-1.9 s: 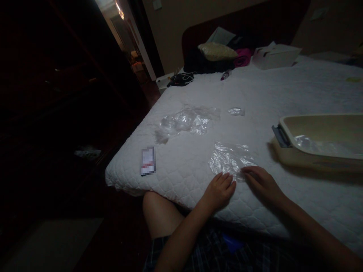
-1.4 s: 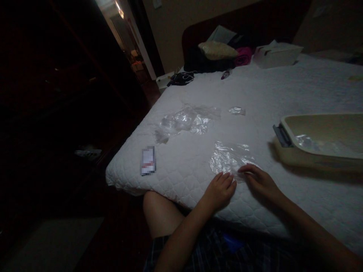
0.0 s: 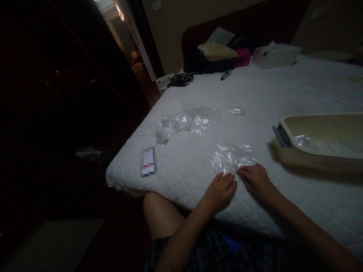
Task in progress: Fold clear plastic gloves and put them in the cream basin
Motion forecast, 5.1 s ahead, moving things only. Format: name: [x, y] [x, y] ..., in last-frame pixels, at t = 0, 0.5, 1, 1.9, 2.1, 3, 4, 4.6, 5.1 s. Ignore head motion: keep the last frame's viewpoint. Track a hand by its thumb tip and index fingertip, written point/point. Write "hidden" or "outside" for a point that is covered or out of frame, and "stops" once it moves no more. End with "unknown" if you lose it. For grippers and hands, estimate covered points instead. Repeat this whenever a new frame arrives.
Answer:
clear plastic glove: [232, 159] [233, 159] [239, 162] [238, 162] [238, 162] [237, 161] [240, 159] [240, 161] [237, 162]
left hand: [232, 191]/[236, 184] [231, 190]/[236, 183] [236, 191]/[240, 186] [278, 187]/[273, 186] [276, 189]/[274, 188] [272, 175]/[275, 174] [244, 163]/[245, 158] [243, 164]/[243, 165] [219, 154]/[220, 154]
right hand: [242, 177]/[236, 174] [247, 174]/[239, 170] [271, 166]/[268, 162] [275, 164]/[272, 161] [274, 165]/[272, 161] [265, 170]/[262, 160] [260, 172]/[255, 168] [262, 175]/[252, 172] [261, 173]/[253, 171]

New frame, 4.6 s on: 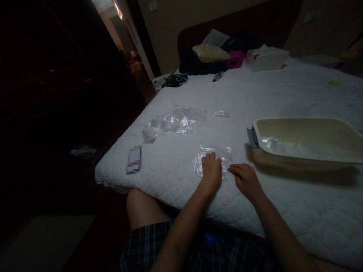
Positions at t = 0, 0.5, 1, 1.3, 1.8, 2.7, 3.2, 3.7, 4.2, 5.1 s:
left hand: [219, 164]/[220, 164] [197, 154]/[199, 153] [194, 149]/[195, 155] [197, 150]/[197, 154] [194, 153]/[194, 151] [232, 186]/[227, 173] [232, 188]/[228, 174] stops
right hand: [236, 174]/[227, 171] [235, 171]/[228, 169] [233, 157]/[232, 156] [239, 153]/[237, 157] [239, 172]/[242, 173] [237, 163]/[233, 165] [234, 165]/[231, 161] [233, 164]/[231, 166] [227, 162]/[232, 164] [228, 165]/[227, 165]

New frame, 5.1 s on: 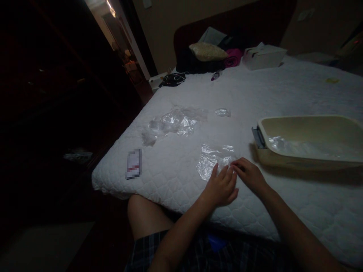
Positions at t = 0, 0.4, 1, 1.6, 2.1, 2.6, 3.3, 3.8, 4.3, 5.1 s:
clear plastic glove: [217, 159] [218, 164] [216, 165] [214, 169] [216, 169] [215, 169] [215, 169] [215, 168] [215, 173] [214, 173]
left hand: [238, 191]/[237, 176] [195, 155]/[196, 157] [203, 157]/[202, 154] [201, 156]/[201, 155] [199, 155]/[201, 153] [201, 157]/[199, 154] [198, 163]/[197, 166] [199, 168]/[199, 163] [199, 168]/[198, 167] [197, 166]/[198, 163]
right hand: [233, 166]/[232, 167] [241, 156]/[240, 159] [232, 158]/[231, 156] [233, 160]/[232, 158] [235, 158]/[233, 158] [231, 160]/[233, 156] [232, 167]/[233, 170] [229, 168]/[231, 166] [231, 171]/[232, 169] [203, 189]/[205, 172]

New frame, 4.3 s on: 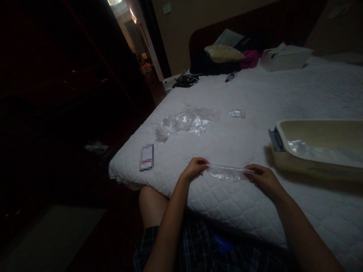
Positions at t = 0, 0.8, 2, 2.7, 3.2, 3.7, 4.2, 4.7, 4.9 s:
clear plastic glove: [226, 172] [225, 173] [225, 174] [222, 167] [218, 165] [218, 167] [218, 175] stops
left hand: [210, 166]/[209, 165] [207, 164]/[209, 161] [210, 183]/[213, 174] [210, 182]/[208, 170] [209, 182]/[208, 172] [205, 188]/[209, 180] [211, 176]/[214, 172] [211, 179]/[215, 175] [210, 178]/[213, 174]
right hand: [244, 172]/[245, 170] [213, 187]/[216, 171] [260, 174]/[255, 169] [257, 173]/[252, 171] [218, 179]/[214, 174] [219, 177]/[214, 174] [223, 177]/[218, 176] stops

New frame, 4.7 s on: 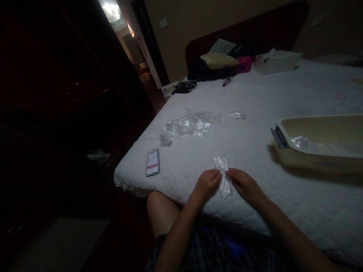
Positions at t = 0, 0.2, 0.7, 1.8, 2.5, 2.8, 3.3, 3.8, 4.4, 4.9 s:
clear plastic glove: [223, 176] [223, 175] [223, 167] [221, 164] [220, 164] [219, 164] [220, 165] [222, 168] [215, 171] [223, 176]
left hand: [219, 180]/[222, 176] [218, 180]/[220, 175] [217, 171]/[216, 167] [215, 168]/[215, 165] [213, 168]/[213, 164] [213, 168]/[213, 163] [217, 172]/[221, 167] [218, 173]/[219, 167] [213, 168]/[210, 171] [222, 176]/[219, 172]
right hand: [232, 180]/[225, 175] [231, 180]/[227, 175] [228, 173]/[226, 175] [228, 176]/[222, 170] [225, 177]/[219, 169] [225, 177]/[218, 170] [225, 175]/[220, 167] [229, 173]/[225, 170] [228, 173]/[228, 166] [228, 170]/[228, 172]

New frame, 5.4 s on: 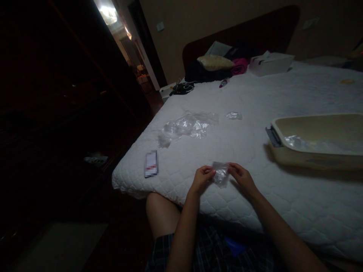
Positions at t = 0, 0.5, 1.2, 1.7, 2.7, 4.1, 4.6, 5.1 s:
clear plastic glove: [221, 173] [225, 173] outside [344, 149] [332, 146] hidden hidden hidden
clear plastic glove: [198, 129] [198, 129] [198, 129] [198, 129] [198, 129] [198, 129] [205, 137] [217, 165]
left hand: [217, 171]/[215, 171] [218, 172]/[216, 171] [216, 169]/[214, 172] [217, 168]/[213, 172] [216, 167]/[213, 170] [195, 167]/[194, 162] [194, 166]/[194, 161] [215, 177]/[208, 161]
right hand: [227, 168]/[226, 165] [230, 165]/[229, 167] outside [358, 142]/[354, 143] [332, 135]/[326, 138] [206, 144]/[204, 136] [205, 146]/[205, 147] [225, 158]/[228, 163]

